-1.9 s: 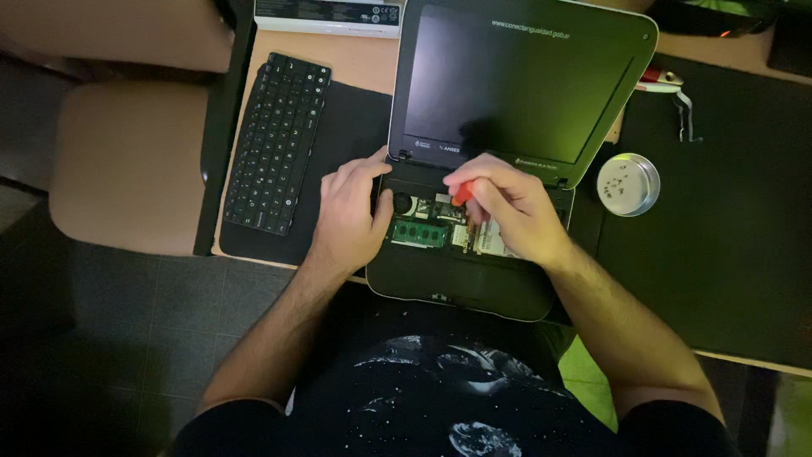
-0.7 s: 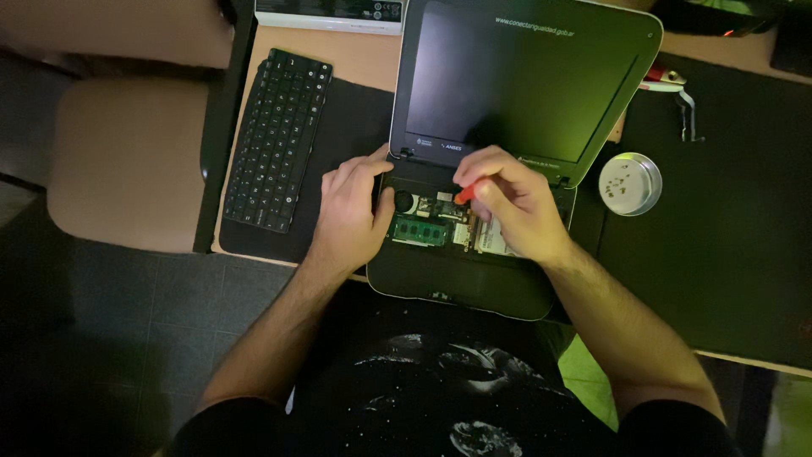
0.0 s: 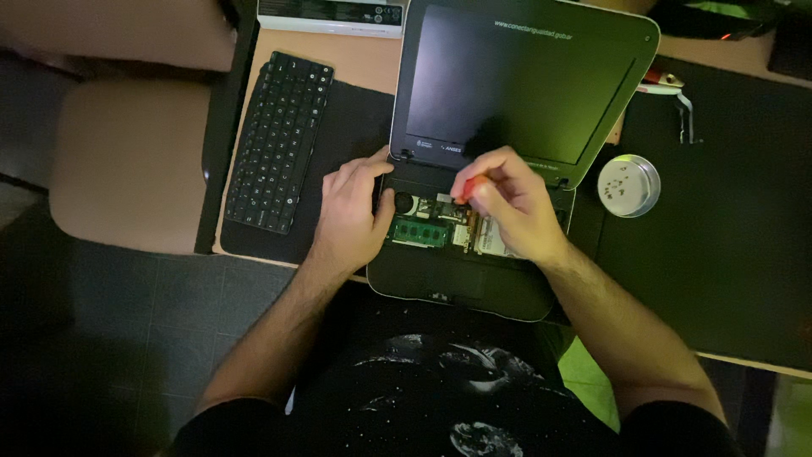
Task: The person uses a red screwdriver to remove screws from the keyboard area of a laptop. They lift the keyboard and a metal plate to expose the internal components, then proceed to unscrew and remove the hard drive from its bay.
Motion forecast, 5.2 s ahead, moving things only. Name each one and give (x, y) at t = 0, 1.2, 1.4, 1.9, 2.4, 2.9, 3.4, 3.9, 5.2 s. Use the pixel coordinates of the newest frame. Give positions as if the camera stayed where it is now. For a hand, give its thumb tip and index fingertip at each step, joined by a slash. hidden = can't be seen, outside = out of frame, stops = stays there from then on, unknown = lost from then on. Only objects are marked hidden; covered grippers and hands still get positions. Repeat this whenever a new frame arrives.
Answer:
red screwdriver: (471, 189) (481, 192) (487, 190) (670, 185) (704, 181) (656, 193) (403, 218) (400, 225) (392, 235)
left hand: (387, 191)/(393, 171) (387, 191)/(393, 170) (387, 191)/(393, 172) (377, 190)/(393, 170) (365, 196)/(390, 169) (361, 195)/(389, 164) (379, 252)/(386, 194) stops
right hand: (473, 185)/(464, 172) (458, 201)/(472, 185) (461, 199)/(476, 186) (665, 175)/(667, 167) (672, 167)/(688, 163) (609, 182)/(640, 178) (397, 231)/(394, 188) (394, 234)/(390, 211) (393, 231)/(381, 239)

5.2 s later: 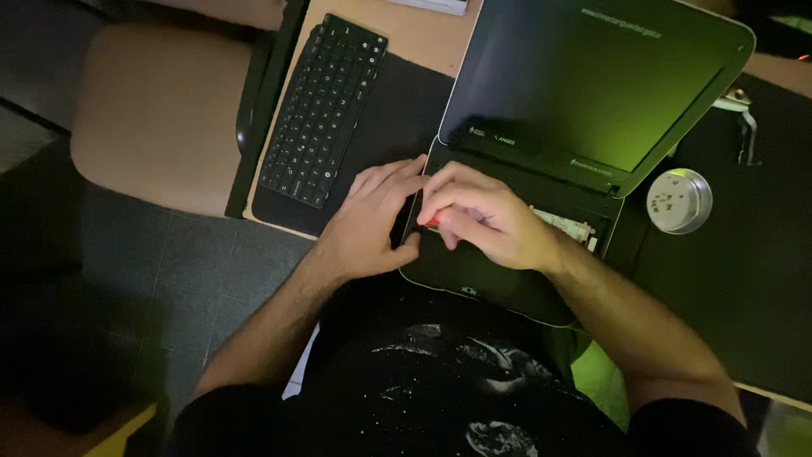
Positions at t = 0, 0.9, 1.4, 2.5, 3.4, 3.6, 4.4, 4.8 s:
red screwdriver: (435, 220) (437, 219) (433, 218) (433, 214) (430, 212) (438, 214) (453, 191) (530, 207)
left hand: (415, 236)/(431, 177) (437, 230)/(414, 179) (437, 226)/(421, 173) (409, 230)/(430, 179) (412, 221)/(417, 206) stops
right hand: (438, 215)/(423, 222) (424, 228)/(416, 221) (426, 221)/(419, 219) (424, 223)/(428, 197) (435, 200)/(415, 204) (422, 229)/(423, 198) (430, 204)/(432, 189) (517, 222)/(525, 187)

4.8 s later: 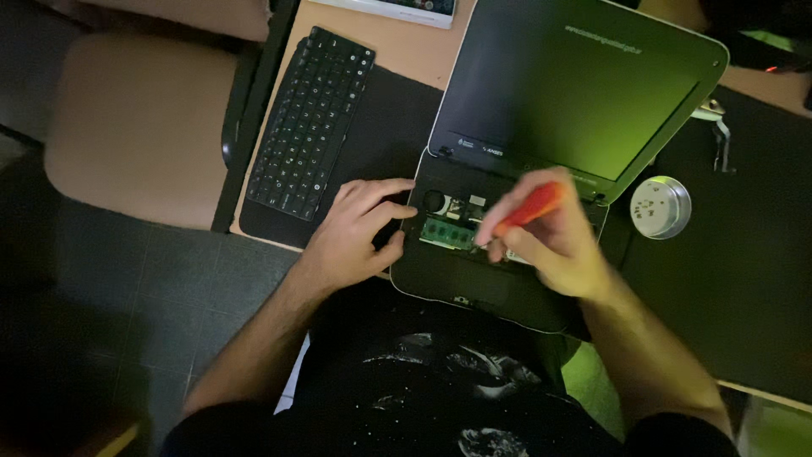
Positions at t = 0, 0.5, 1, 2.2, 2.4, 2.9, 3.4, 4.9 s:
red screwdriver: (520, 216) (767, 228) (757, 217) (674, 274) (681, 280) (677, 284) (672, 276) (524, 251)
open black laptop: (519, 174) (519, 174) (519, 174) (535, 174) (538, 176) (539, 180) (539, 176) (528, 181)
left hand: (400, 233)/(414, 214) (399, 230)/(413, 209) (400, 228)/(414, 202) (414, 213)/(406, 199) (415, 214)/(396, 204) (415, 217)/(391, 209) (413, 213)/(396, 209) (419, 209)/(416, 188)
right hand: (508, 230)/(515, 196) (745, 206)/(741, 211) (742, 204)/(750, 202) (669, 278)/(656, 266) (677, 287)/(662, 272) (672, 291)/(661, 278) (666, 279)/(653, 267) (503, 250)/(534, 225)

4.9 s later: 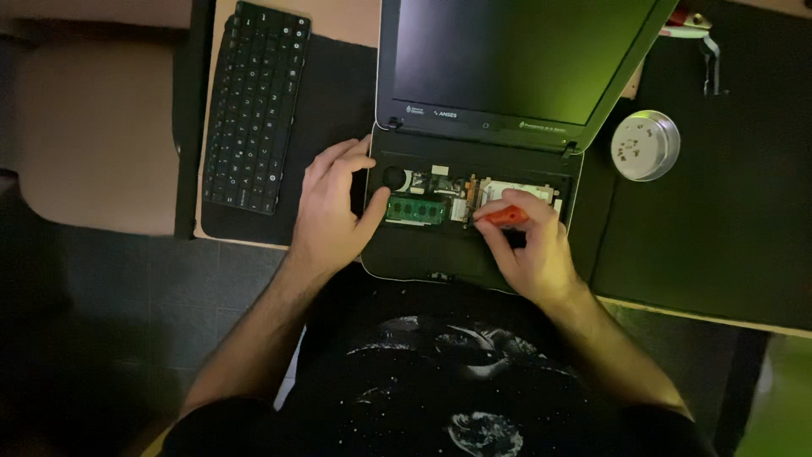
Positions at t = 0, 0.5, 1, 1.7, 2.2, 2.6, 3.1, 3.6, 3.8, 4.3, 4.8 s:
red screwdriver: (499, 218) (486, 240) (482, 244) (490, 234) (482, 235) (484, 235) (479, 229) (481, 229) (478, 229) (485, 218) (501, 195)
left hand: (382, 188)/(374, 167) (381, 190)/(373, 167) (378, 186)/(369, 167) (350, 182)/(354, 185) (355, 184)/(357, 183) (355, 184)/(358, 183) (355, 185)/(357, 177) (363, 185)/(359, 176) (365, 186)/(362, 178) stops
right hand: (478, 220)/(505, 190) (483, 240)/(468, 230) (482, 261)/(466, 234) (475, 256)/(478, 237) (472, 244)/(462, 239) (476, 237)/(464, 239) (484, 220)/(453, 230) (484, 242)/(465, 224) (487, 220)/(456, 236) (469, 246)/(456, 221) (499, 195)/(486, 194)

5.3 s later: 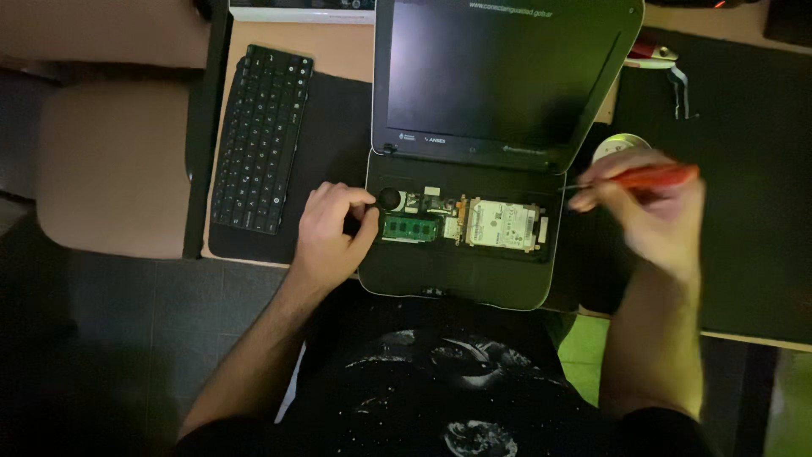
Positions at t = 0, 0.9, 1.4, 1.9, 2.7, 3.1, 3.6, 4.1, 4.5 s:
red screwdriver: (632, 180) (604, 171) (488, 176) (479, 183) (480, 190) (477, 191) (482, 184) (492, 186) (491, 188)
right hand: (598, 186)/(594, 179) (572, 173)/(589, 165) (472, 181)/(488, 144) (467, 185)/(476, 159) (498, 189)/(475, 177) (493, 186)/(476, 186) (506, 170)/(474, 174) (491, 190)/(487, 171) (485, 196)/(488, 176)

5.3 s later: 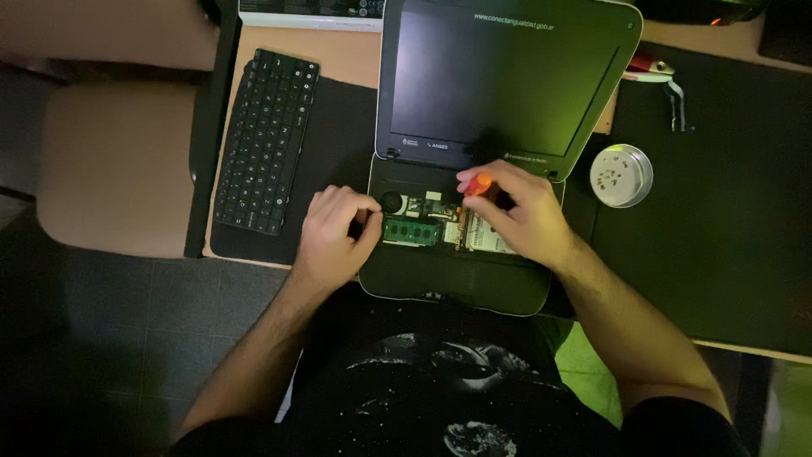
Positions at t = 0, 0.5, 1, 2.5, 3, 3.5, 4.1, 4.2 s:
red screwdriver: (476, 187) (482, 181) (485, 181) (488, 189) (488, 182) (502, 177) (578, 168) (638, 164)
right hand: (461, 199)/(464, 185) (469, 191)/(473, 174) (468, 192)/(472, 179) (500, 191)/(481, 162) (497, 184)/(481, 151) (485, 180)/(498, 163) (570, 170)/(581, 153) (612, 157)/(648, 141)

